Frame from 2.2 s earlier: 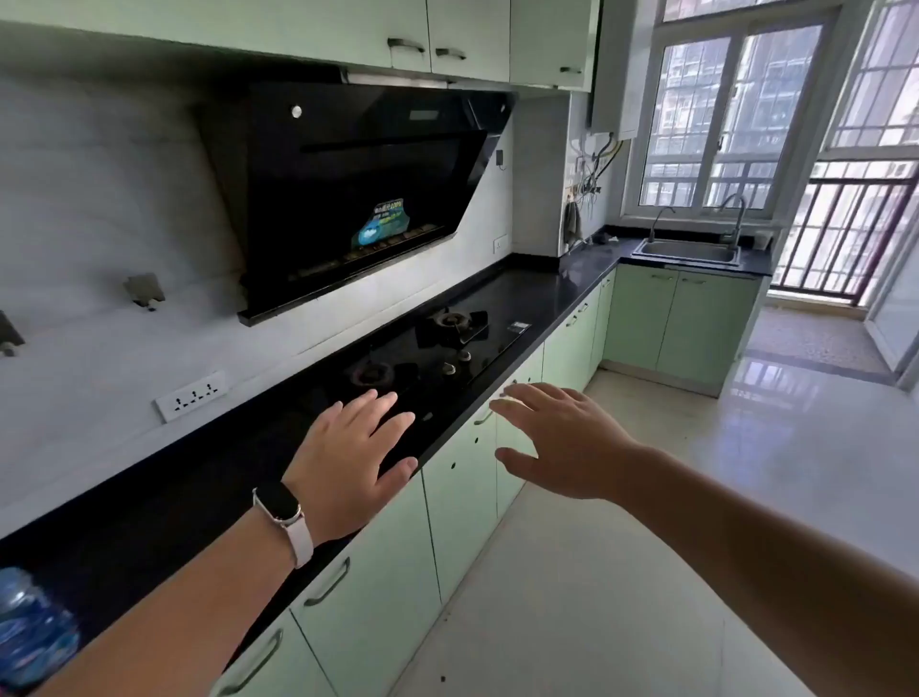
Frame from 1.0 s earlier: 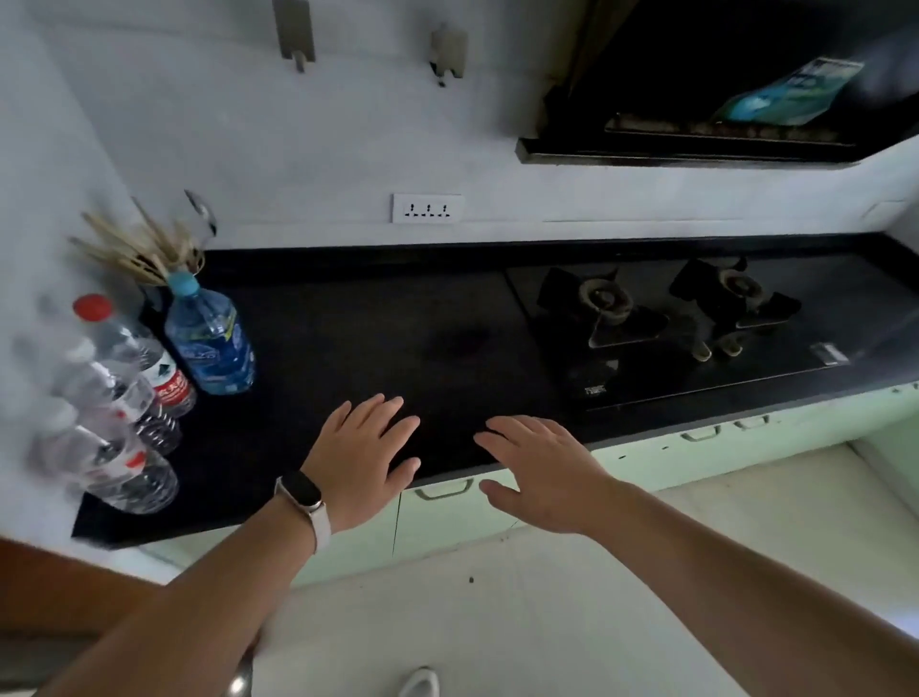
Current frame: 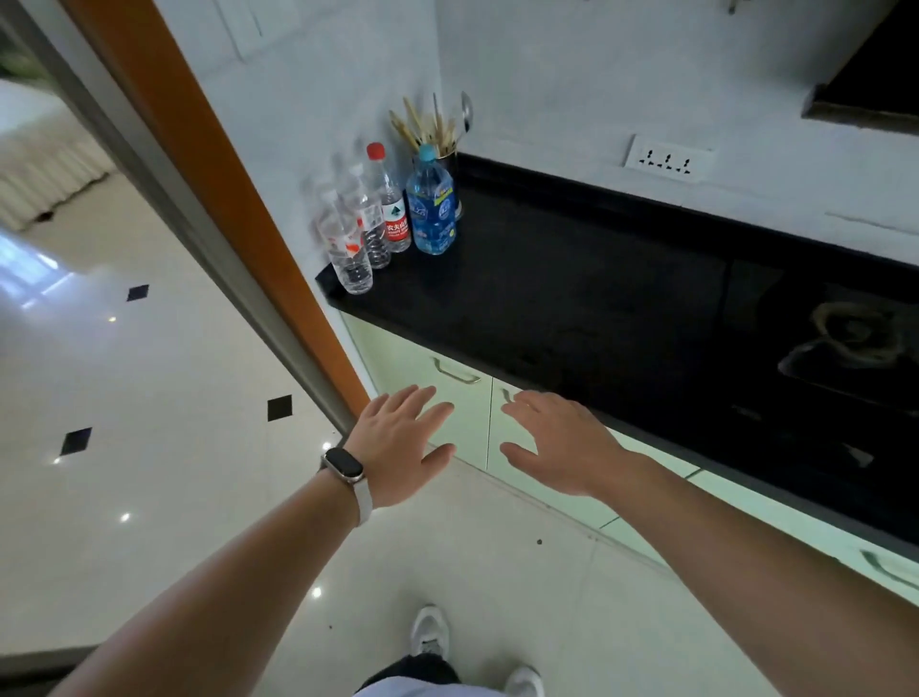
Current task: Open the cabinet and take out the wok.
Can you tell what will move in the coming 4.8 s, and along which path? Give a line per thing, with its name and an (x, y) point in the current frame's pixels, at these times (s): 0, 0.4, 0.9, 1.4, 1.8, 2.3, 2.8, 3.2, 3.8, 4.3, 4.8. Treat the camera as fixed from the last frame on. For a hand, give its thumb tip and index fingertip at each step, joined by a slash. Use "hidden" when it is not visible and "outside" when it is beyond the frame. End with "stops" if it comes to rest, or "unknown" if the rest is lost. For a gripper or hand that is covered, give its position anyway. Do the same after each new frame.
light green cabinet door: (416, 377) (416, 377) (416, 377) (427, 374) (414, 399) (397, 426) (360, 440) (337, 440) (325, 433) (307, 423) (307, 423)
left hand: (453, 443)/(452, 402) (464, 430)/(463, 395) (466, 408)/(464, 386) (477, 406)/(469, 386) (453, 437)/(442, 417) (412, 464)/(390, 437) (345, 482)/(324, 462) (272, 480)/(258, 456) (243, 468)/(225, 440) (350, 419)/(342, 393) (412, 375)/(408, 349)
right hand: (504, 443)/(504, 402) (493, 449)/(492, 414) (501, 432)/(499, 404) (504, 434)/(503, 404) (500, 436)/(499, 405) (417, 474)/(404, 436) (342, 481)/(328, 450) (306, 468)/(280, 447) (316, 455)/(288, 433) (410, 398)/(393, 369) (435, 380)/(413, 348)

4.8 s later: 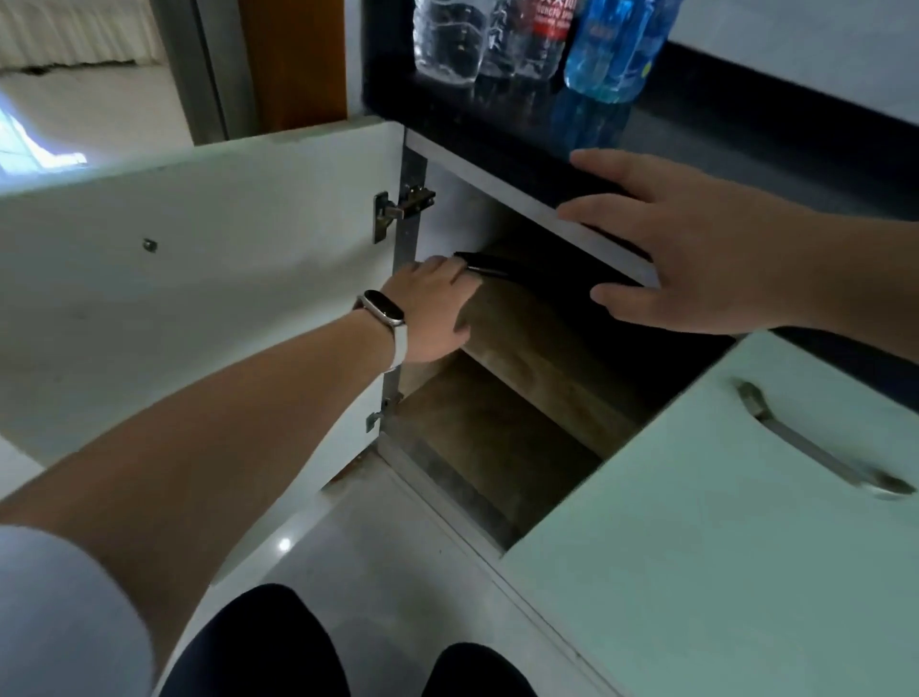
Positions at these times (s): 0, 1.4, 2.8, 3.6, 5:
black wok: (603, 309) (613, 317) (592, 345) (598, 353) (382, 532)
left hand: (470, 321)/(478, 271) (513, 361)/(497, 369) (465, 455)/(454, 461) (466, 476)/(445, 485) outside
right hand: (593, 290)/(554, 196) (580, 293)/(557, 180) (485, 436)/(486, 425) (500, 410)/(463, 407) (302, 612)/(255, 619)

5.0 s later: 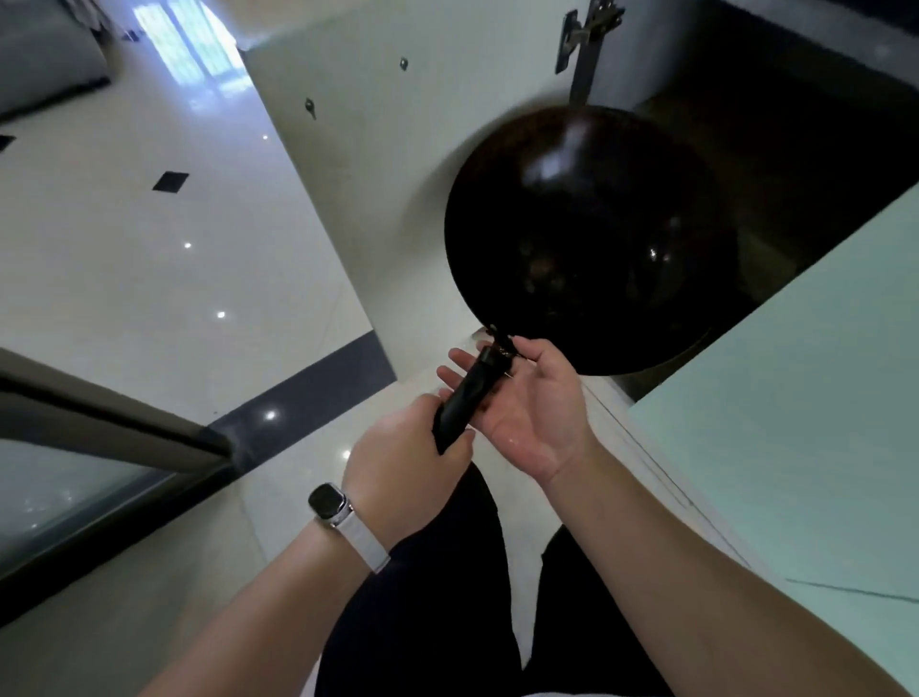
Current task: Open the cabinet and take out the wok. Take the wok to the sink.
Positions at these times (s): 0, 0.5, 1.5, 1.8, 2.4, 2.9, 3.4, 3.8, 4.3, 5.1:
black wok: (592, 241) (632, 189) hidden hidden hidden hidden hidden hidden hidden hidden
left hand: (470, 424)/(448, 421) (420, 569)/(393, 554) unknown
right hand: (503, 341)/(469, 346) (484, 386)/(433, 403) unknown

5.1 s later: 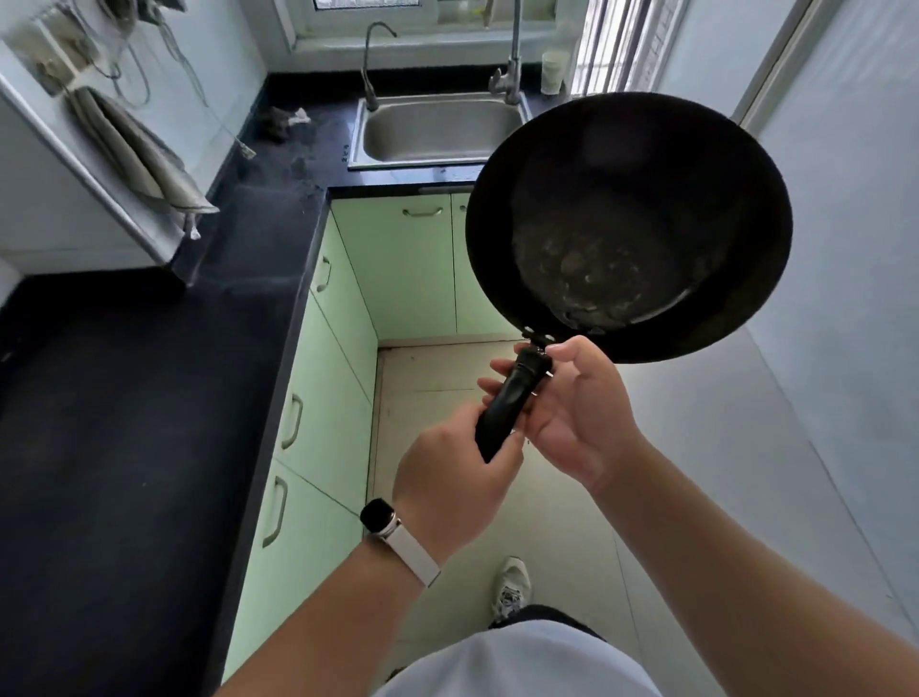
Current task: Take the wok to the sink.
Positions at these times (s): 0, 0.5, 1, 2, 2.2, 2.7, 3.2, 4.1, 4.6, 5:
black wok: (629, 227) (657, 127) (573, 53) (484, 53) (479, 62) (455, 76) (454, 95) (457, 111) (456, 103) (463, 117)
left hand: (523, 429)/(503, 434) (552, 293)/(536, 299) (493, 184)/(485, 195) (449, 131)/(442, 139) (450, 126)/(444, 134) (441, 129)/(435, 138) (434, 142)/(427, 149) (449, 143)/(444, 147) (467, 128)/(464, 139) (483, 136)/(494, 135)
right hand: (538, 356)/(512, 351) (575, 236)/(553, 236) (511, 141)/(502, 150) (451, 105)/(444, 120) (452, 108)/(443, 120) (439, 117)/(427, 133) (435, 130)/(429, 141) (444, 146)/(451, 152) (459, 145)/(459, 147) (493, 143)/(495, 147)

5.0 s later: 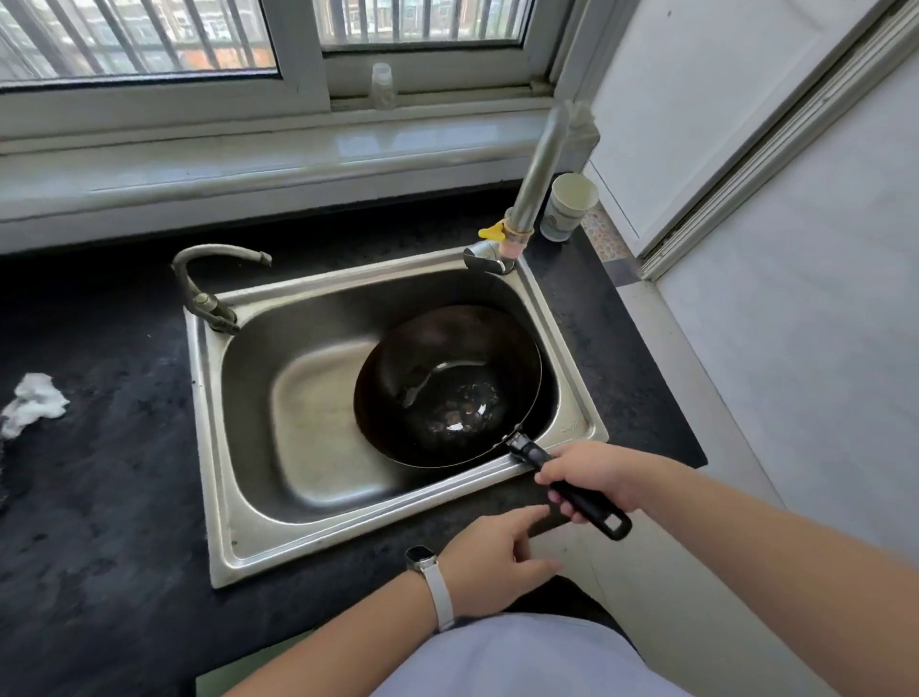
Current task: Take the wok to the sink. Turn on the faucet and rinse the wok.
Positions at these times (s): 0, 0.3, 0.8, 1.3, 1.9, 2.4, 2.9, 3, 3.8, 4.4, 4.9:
black wok: (449, 385) (458, 383) (462, 382) (446, 384) (470, 364) (476, 392) (482, 395) (481, 399) (483, 390) (477, 393) (468, 400)
metal faucet lever: (481, 259) (481, 259) (481, 259) (481, 259) (481, 259) (481, 259) (481, 259) (481, 259) (488, 251) (497, 249) (508, 246)
left hand: (558, 556)/(556, 497) (524, 497)/(521, 467) (544, 472)/(544, 455) (531, 461)/(531, 447) (574, 387)/(583, 370) (578, 372)/(590, 354) (519, 304)/(520, 301) (519, 290)/(514, 286) (504, 261)/(493, 255) (484, 273)/(475, 255) (424, 331)/(410, 303)
right hand: (541, 482)/(545, 485) (588, 454)/(590, 444) (618, 372)/(606, 368) (598, 391)/(603, 390) (629, 403)/(669, 408) (641, 418)/(677, 418) (639, 418)/(673, 420) (641, 422)/(673, 424) (640, 426)/(669, 434) (639, 434)/(668, 442) (628, 436)/(653, 443)

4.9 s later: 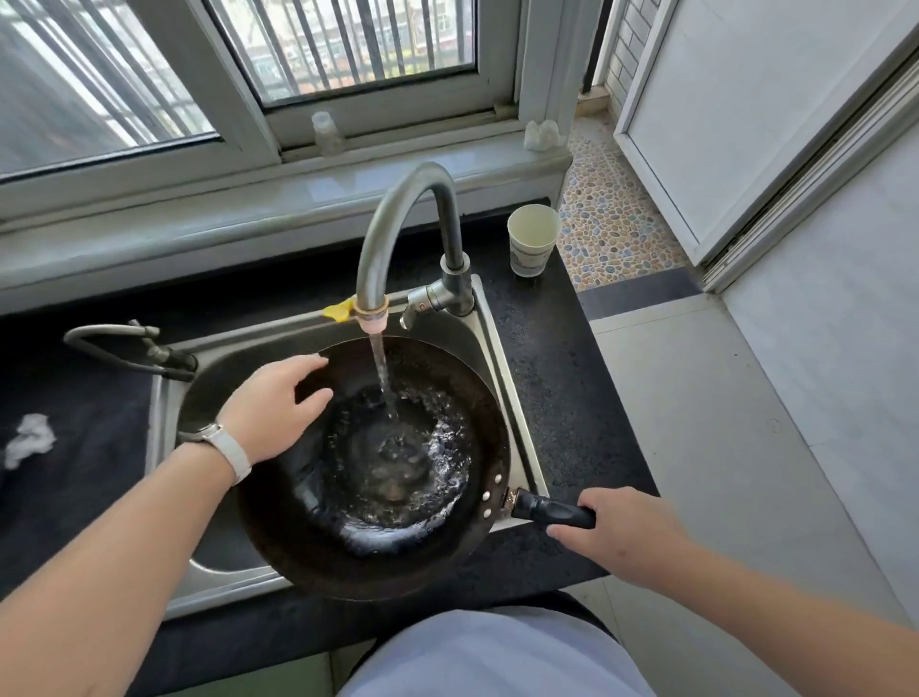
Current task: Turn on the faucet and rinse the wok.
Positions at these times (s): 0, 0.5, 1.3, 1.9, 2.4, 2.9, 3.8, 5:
black wok: (373, 467) (378, 468) (353, 463) (344, 471) (332, 484) (347, 481) (345, 456) (297, 443)
left hand: (328, 394)/(325, 361) (260, 469)/(233, 432) (236, 436)/(239, 418) (223, 465)/(218, 425) (208, 490)/(206, 437) (227, 484)/(222, 435) (209, 423)/(216, 381) (153, 435)/(162, 381)
right hand: (549, 523)/(588, 531) (550, 531)/(590, 542) (537, 519)/(584, 528) (524, 530)/(565, 532) (535, 550)/(552, 549) (546, 530)/(546, 536) (552, 519)/(564, 524) (510, 479)/(508, 483)

